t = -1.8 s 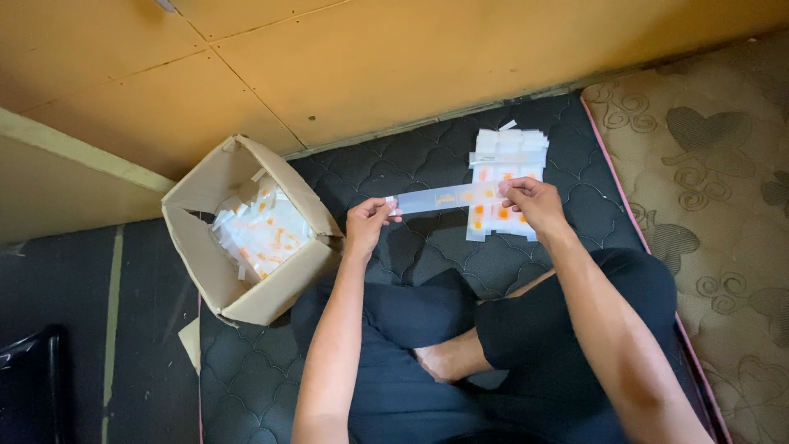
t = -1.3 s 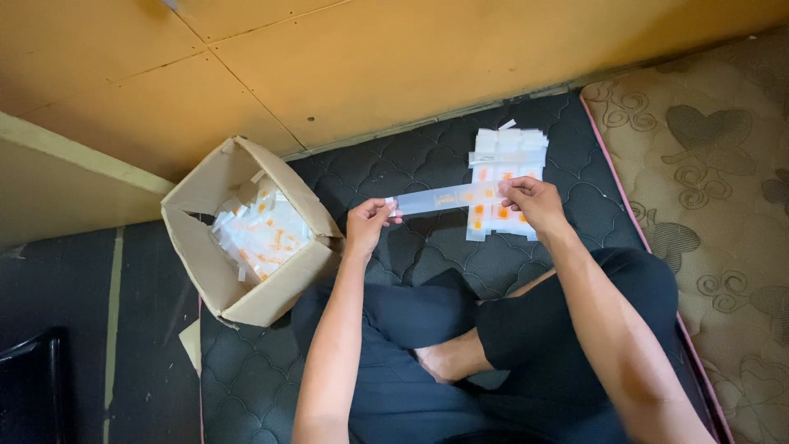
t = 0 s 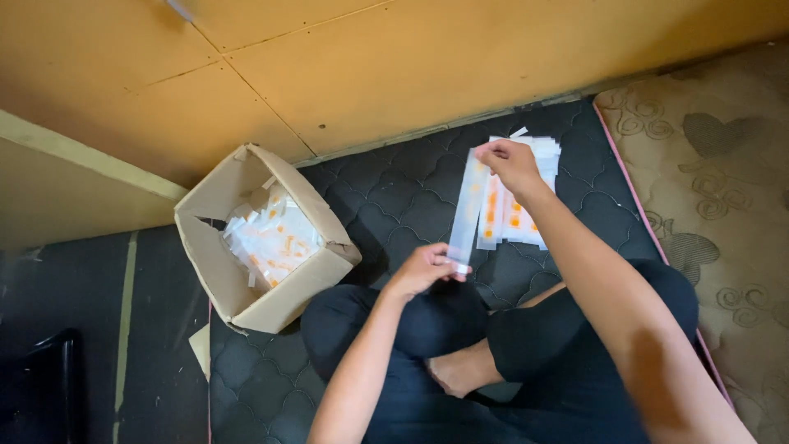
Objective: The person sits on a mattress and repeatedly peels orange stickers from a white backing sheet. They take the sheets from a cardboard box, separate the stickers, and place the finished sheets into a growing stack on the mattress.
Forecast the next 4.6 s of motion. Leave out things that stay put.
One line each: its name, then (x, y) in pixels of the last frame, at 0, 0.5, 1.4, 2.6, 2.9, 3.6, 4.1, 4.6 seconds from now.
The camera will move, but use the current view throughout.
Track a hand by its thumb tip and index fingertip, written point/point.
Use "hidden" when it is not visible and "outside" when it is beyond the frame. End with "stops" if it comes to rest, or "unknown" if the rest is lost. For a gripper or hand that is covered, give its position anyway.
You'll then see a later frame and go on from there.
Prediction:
translucent strip with orange print: (469, 211) (459, 214) (458, 212) (442, 213) (457, 230) (450, 205) stops
left hand: (456, 269)/(463, 254) (472, 271)/(480, 259) (470, 270)/(483, 260) (442, 202)/(450, 201) (464, 225)/(467, 223) (464, 258)/(466, 254) stops
right hand: (480, 153)/(477, 149) (446, 158)/(444, 155) (448, 158)/(444, 154) (450, 228)/(459, 219) (454, 199)/(453, 207) (442, 164)/(442, 165) stops

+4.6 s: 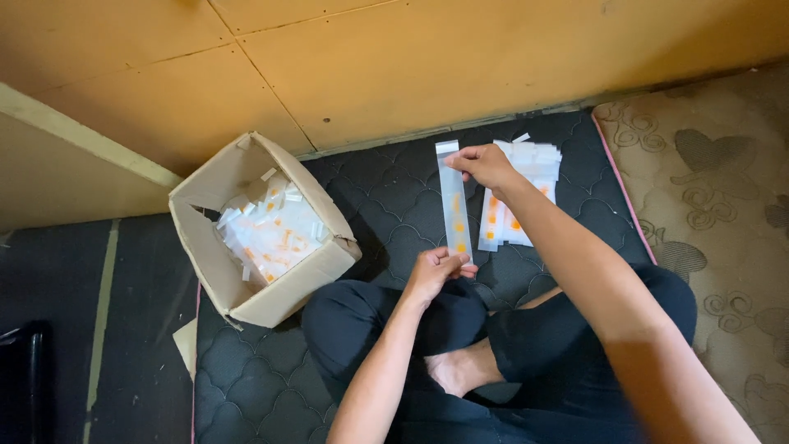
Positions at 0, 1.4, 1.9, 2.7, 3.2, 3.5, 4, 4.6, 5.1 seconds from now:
translucent strip with orange print: (454, 203) (462, 200) (477, 198) (470, 213) (471, 214) (471, 215) (475, 231) (447, 212) (464, 207)
left hand: (468, 255)/(468, 258) (458, 255)/(461, 257) (422, 207)/(425, 208) (412, 214)/(415, 209) (415, 217)/(417, 211) (415, 216)/(416, 209) (423, 222)/(425, 216) (441, 235)/(443, 235) (417, 217)/(416, 213)
right hand: (451, 161)/(448, 160) (466, 159)/(466, 160) (526, 199)/(526, 196) (520, 216)/(513, 209) (520, 218)/(517, 212) (520, 219)/(517, 213) (455, 220)/(459, 207) (452, 175)/(452, 174) (510, 194)/(507, 191)

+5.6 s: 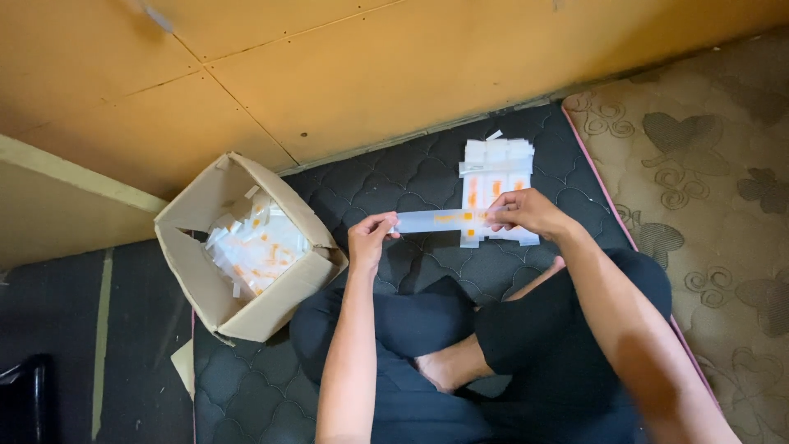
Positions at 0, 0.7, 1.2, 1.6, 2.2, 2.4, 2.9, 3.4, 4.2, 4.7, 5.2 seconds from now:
translucent strip with orange print: (446, 221) (447, 225) (471, 237) (493, 214) (489, 198) (487, 197) (489, 194) (491, 194) (486, 195) stops
left hand: (394, 221)/(393, 212) (403, 224)/(404, 223) (429, 222)/(431, 219) (449, 166)/(456, 174) (480, 176)/(483, 166) (479, 170)/(481, 166) (480, 172)/(483, 163) (481, 170)/(484, 161) (482, 170)/(486, 162) (479, 175)/(484, 166) (479, 179)/(482, 167)
right hand: (492, 218)/(487, 215) (497, 224)/(489, 217) (477, 233)/(474, 231) (500, 199)/(496, 193) (503, 201)/(506, 197) (500, 209)/(504, 203) (507, 213)/(507, 206) (500, 196)/(505, 192) (497, 190)/(496, 186) stops

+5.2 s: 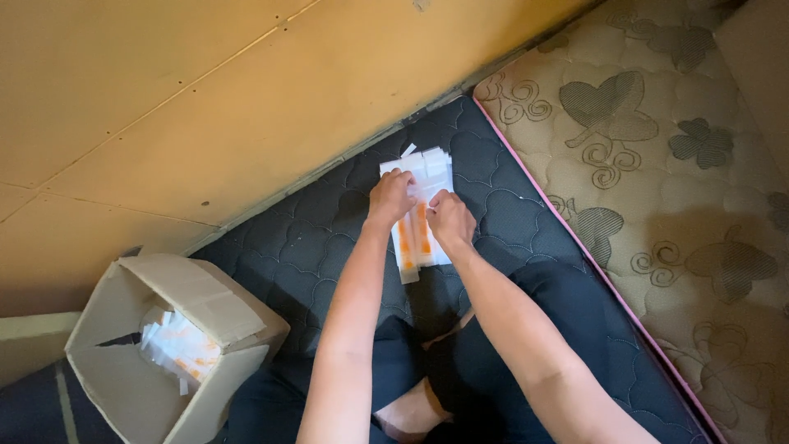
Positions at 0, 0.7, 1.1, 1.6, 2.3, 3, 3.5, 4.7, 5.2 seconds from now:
translucent strip with orange print: hidden hidden hidden hidden hidden hidden hidden (186, 355) (189, 325)
left hand: (413, 201)/(413, 187) (413, 221)/(409, 210) (371, 295)/(367, 281) (257, 331)/(257, 326) (243, 358)/(247, 350) (258, 386)/(251, 358) (258, 366)/(259, 359) (197, 358)/(193, 356) (164, 358)/(160, 355)
right hand: (432, 212)/(433, 207) (425, 212)/(431, 213) (404, 259)/(406, 252) (297, 319)/(286, 313) (206, 342)/(199, 335) (267, 370)/(264, 333) (262, 362)/(266, 344) (182, 352)/(188, 352) (224, 297)/(224, 289)

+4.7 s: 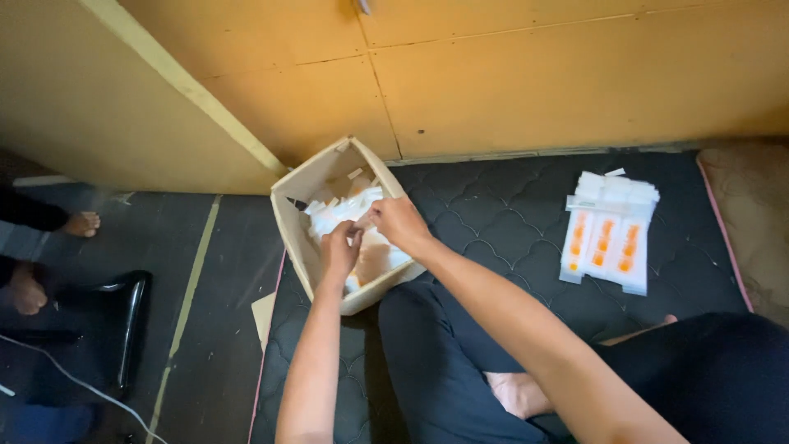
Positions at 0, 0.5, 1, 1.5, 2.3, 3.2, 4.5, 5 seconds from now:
translucent strip with orange print: (362, 223) (397, 196) (477, 203) (542, 205) (558, 207) (553, 215) stops
left hand: (359, 233)/(357, 230) (359, 212)/(356, 209) (420, 203)/(419, 204) (478, 208)/(481, 202) (509, 207)/(496, 190) (495, 213)/(496, 205) stops
right hand: (373, 216)/(374, 219) (444, 187)/(440, 183) (535, 198)/(532, 200) (605, 205)/(604, 198) (622, 214)/(637, 189) (612, 223)/(613, 214) stops

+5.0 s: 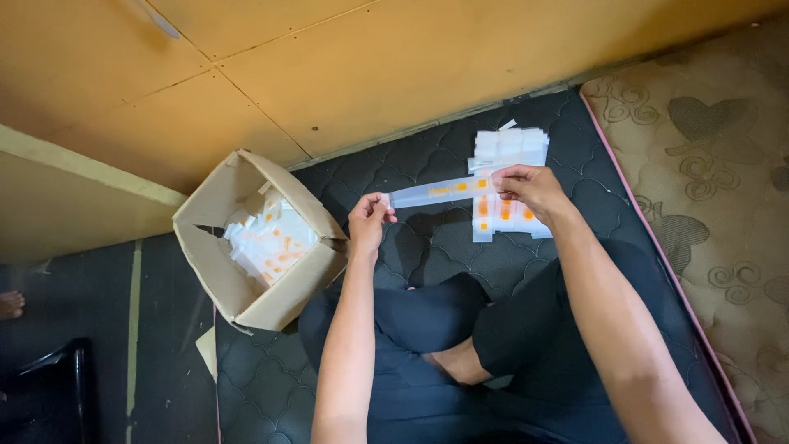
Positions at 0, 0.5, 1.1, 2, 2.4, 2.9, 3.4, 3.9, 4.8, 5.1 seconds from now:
translucent strip with orange print: (441, 192) (439, 192) (424, 198) (451, 231) (437, 217) (436, 213) (436, 214) (436, 214) (436, 218) (453, 239)
left hand: (384, 202)/(386, 196) (384, 199)/(384, 194) (388, 200)/(389, 199) (442, 219)/(443, 220) (429, 191)/(429, 191) (431, 187)/(430, 186) (428, 189)/(427, 187) (428, 190)/(426, 187) (426, 192)/(427, 189) (454, 209)/(455, 210)
right hand: (498, 184)/(496, 176) (497, 187)/(495, 177) (484, 205)/(481, 195) (451, 231)/(452, 235) (445, 254)/(448, 257) (441, 267)/(443, 263) (445, 268)/(445, 263) (446, 268)/(445, 263) (439, 261)/(444, 253) (453, 204)/(462, 208)

